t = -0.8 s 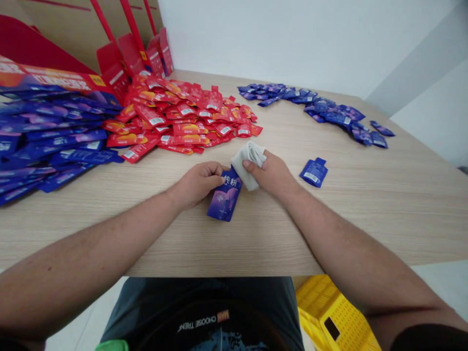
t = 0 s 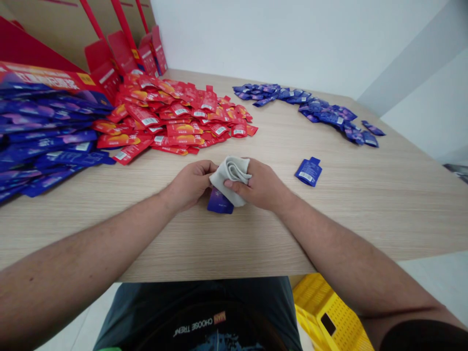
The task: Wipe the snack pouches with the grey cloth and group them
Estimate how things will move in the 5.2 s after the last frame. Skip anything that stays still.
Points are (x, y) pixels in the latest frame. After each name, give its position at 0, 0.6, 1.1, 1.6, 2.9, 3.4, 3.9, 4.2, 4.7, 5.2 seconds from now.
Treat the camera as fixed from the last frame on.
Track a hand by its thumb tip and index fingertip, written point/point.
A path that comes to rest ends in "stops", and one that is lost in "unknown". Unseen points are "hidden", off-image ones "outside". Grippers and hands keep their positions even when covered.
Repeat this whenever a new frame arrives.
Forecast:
folded grey cloth: (231, 177) (228, 189) (227, 197) (234, 186) (231, 172) (235, 168) (244, 164) (240, 167) (236, 172) (214, 195)
blue snack pouch: (221, 197) (225, 184) (224, 179) (223, 183) (214, 182) (221, 178) (224, 194) (223, 197) (223, 185) (221, 171)
left hand: (227, 179)/(219, 176) (225, 177)/(216, 175) (222, 178)/(214, 176) (223, 177)/(214, 174) (227, 172)/(226, 165) (223, 167)/(216, 172) (227, 181)/(217, 185) (227, 180)/(218, 185) (221, 170)/(216, 176) (219, 164)/(212, 171)
right hand: (227, 177)/(231, 171) (225, 188)/(230, 179) (225, 201)/(227, 191) (228, 197)/(232, 186) (223, 171)/(226, 163) (231, 166)/(236, 156) (236, 165)/(239, 157) (236, 164)/(239, 157) (225, 179)/(233, 173) (213, 200)/(219, 189)

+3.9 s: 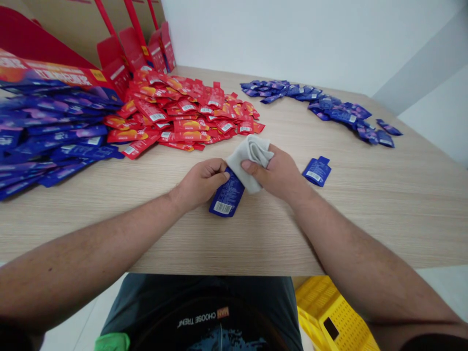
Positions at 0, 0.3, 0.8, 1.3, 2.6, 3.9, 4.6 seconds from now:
folded grey cloth: (249, 161) (245, 164) (241, 169) (219, 191) (260, 154) (257, 157) (320, 145)
blue snack pouch: (228, 191) (228, 194) (227, 182) (226, 167) (215, 171) hidden hidden
left hand: (232, 177)/(222, 181) (231, 177)/(223, 182) (226, 166)/(221, 173) (224, 160)/(217, 167) (210, 154)/(205, 165) (120, 129)/(126, 127) (239, 183)/(240, 185)
right hand: (242, 161)/(244, 153) (241, 161)/(245, 154) (230, 176)/(238, 170) (217, 196)/(223, 186) (255, 153)/(260, 148) (252, 157)/(255, 151) (318, 145)/(330, 148)

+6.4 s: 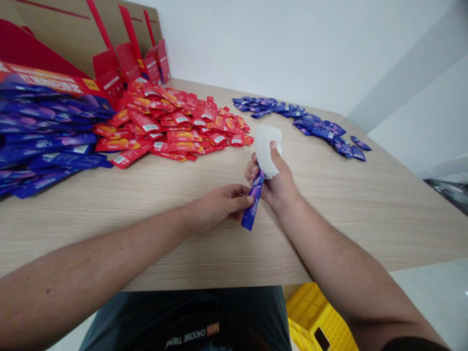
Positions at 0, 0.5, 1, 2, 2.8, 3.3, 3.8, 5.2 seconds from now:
folded grey cloth: (267, 148) (272, 150) (242, 171) (242, 171) (243, 172) (236, 176) (218, 193) (239, 171)
blue snack pouch: (253, 203) (232, 182) (228, 190) (227, 194) (226, 196) (225, 177) (225, 168) (226, 173)
left hand: (259, 199)/(255, 200) (233, 176)/(227, 181) (230, 179)/(225, 181) (228, 181)/(220, 183) (228, 182)/(221, 186) (226, 174)/(218, 175) (222, 170)/(214, 171) (221, 164)/(224, 172)
right hand: (279, 133)/(260, 152) (267, 146)/(265, 142) (234, 172)/(241, 171) (235, 173)/(239, 171) (235, 173)/(238, 171) (230, 179)/(235, 175) (220, 197)/(224, 189) (230, 171)/(236, 163)

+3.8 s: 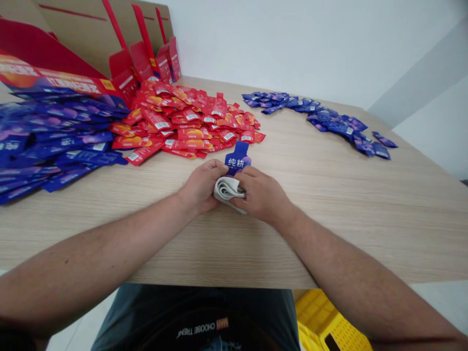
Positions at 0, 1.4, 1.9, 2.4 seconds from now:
folded grey cloth: (228, 191) (250, 168) (258, 164) (237, 182)
blue snack pouch: (235, 166) (237, 170) (242, 190) (240, 160)
left hand: (232, 168)/(224, 169) (231, 161)/(234, 169) (243, 183)/(237, 185) (229, 165)/(222, 167)
right hand: (230, 194)/(234, 186) (241, 169)/(246, 160) (253, 160)/(257, 153) (229, 189)/(233, 182)

